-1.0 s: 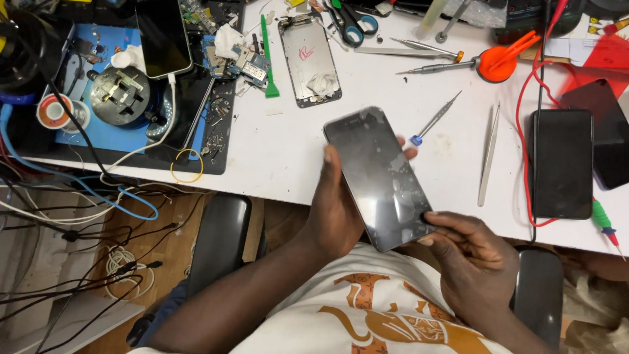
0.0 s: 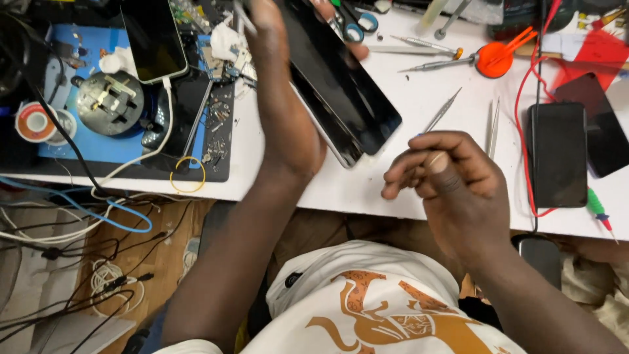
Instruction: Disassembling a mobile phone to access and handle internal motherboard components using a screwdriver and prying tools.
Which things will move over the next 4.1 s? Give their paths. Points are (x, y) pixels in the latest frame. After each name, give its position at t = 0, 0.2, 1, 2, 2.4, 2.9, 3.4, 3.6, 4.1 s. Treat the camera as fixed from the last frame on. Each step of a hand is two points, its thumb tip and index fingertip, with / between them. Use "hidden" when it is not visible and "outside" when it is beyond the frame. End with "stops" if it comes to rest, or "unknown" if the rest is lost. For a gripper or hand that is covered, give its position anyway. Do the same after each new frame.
black iPhone with loose screen: (336, 79) (367, 94) (406, 122) (376, 137) (372, 131) (375, 137) stops
left hand: (264, 22)/(311, 3) (323, 52)/outside (361, 41)/(437, 36) (332, 57)/(387, 62) (332, 59)/(379, 61) (335, 71)/(380, 68) (340, 74)/(386, 75) (336, 72)/(384, 74) (333, 70)/(383, 72)
right hand: (429, 164)/(413, 151) (426, 151)/(421, 136) (430, 200)/(441, 162) (422, 184)/(423, 152) (402, 171)/(415, 147) (387, 190)/(414, 140) (394, 199)/(417, 146) (383, 207)/(416, 143) (378, 209)/(410, 137)

